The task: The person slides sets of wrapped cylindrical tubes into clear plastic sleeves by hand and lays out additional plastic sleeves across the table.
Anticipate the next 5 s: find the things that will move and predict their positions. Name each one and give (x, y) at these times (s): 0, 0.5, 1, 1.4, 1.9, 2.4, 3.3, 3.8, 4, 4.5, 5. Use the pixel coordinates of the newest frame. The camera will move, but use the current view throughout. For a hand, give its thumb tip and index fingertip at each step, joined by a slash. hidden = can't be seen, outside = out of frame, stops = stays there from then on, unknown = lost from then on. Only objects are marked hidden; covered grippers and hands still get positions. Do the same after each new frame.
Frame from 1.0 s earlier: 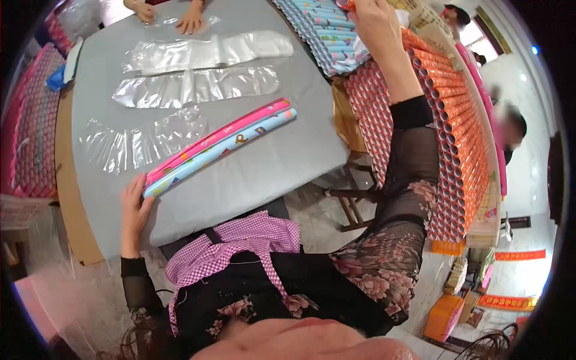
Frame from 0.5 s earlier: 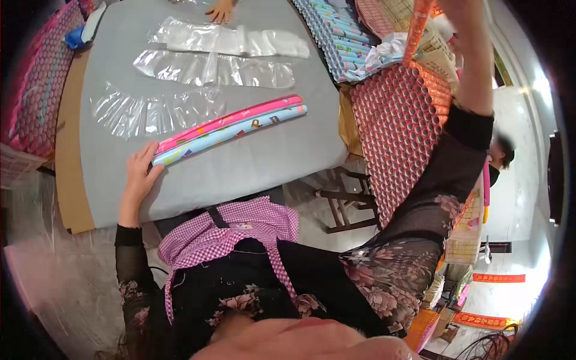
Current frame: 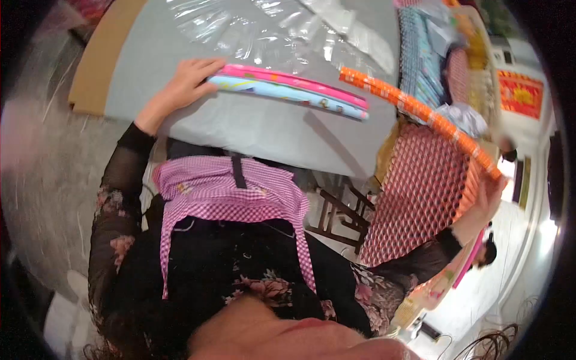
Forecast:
pink wrapped tube: (299, 82) (299, 82) (299, 82) (299, 82) (299, 82) (295, 86) (302, 96) (312, 103) (313, 103) (310, 103) (309, 94)
light blue wrapped tube: (293, 94) (293, 94) (293, 94) (293, 94) (293, 94) (285, 96) (303, 107) (310, 112) (310, 114) (306, 113) (306, 104)
orange wrapped tube: (430, 115) (297, 120) (287, 109) (284, 107) (281, 105) (275, 99) (302, 116) (314, 121) (314, 123) (316, 123) (318, 120)
clear plastic sleeve: (245, 36) (245, 36) (245, 36) (245, 36) (245, 36) (245, 36) (245, 36) (245, 36) (245, 36) (228, 23) (208, 14)
left hand: (212, 87)/(223, 62) (213, 86)/(224, 63) (212, 84)/(225, 63) (214, 100)/(225, 63) (213, 103)/(225, 64) (214, 99)/(225, 64) (222, 95)/(230, 65) (244, 88)/(248, 71) (290, 64)/(278, 57) (271, 49)/(265, 41) (244, 51)/(234, 50)
right hand: (494, 175)/(497, 167) (373, 136)/(368, 136) (351, 128)/(354, 120) (363, 121)/(357, 121) (360, 117)/(352, 121) (268, 117)/(275, 87) (245, 108)/(249, 74) (262, 110)/(266, 80) (262, 110)/(267, 84) (265, 110)/(268, 86) (263, 95)/(265, 72)

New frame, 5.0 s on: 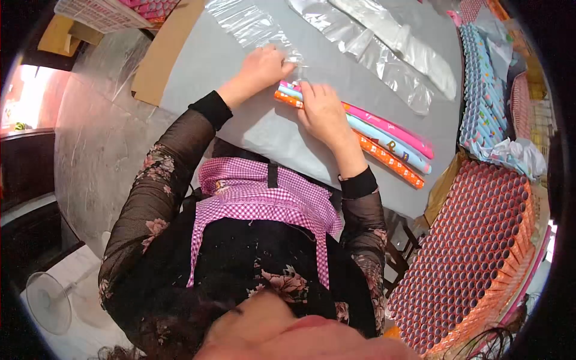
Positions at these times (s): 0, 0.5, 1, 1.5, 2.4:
pink wrapped tube: (362, 114) (364, 113) (369, 120) (374, 121) (370, 115)
light blue wrapped tube: (358, 125) (359, 123) (364, 129) (370, 130) (365, 125)
orange wrapped tube: (357, 139) (360, 139) (363, 144) (369, 145) (364, 139)
left hand: (288, 63)/(279, 62) (273, 74)/(275, 57) (292, 73)/(309, 66) (285, 75)/(292, 61) (278, 87)/(277, 86)
right hand: (302, 108)/(303, 84) (304, 104)/(305, 81) (310, 110)/(312, 89) (318, 109)/(322, 86) (311, 98)/(313, 79)

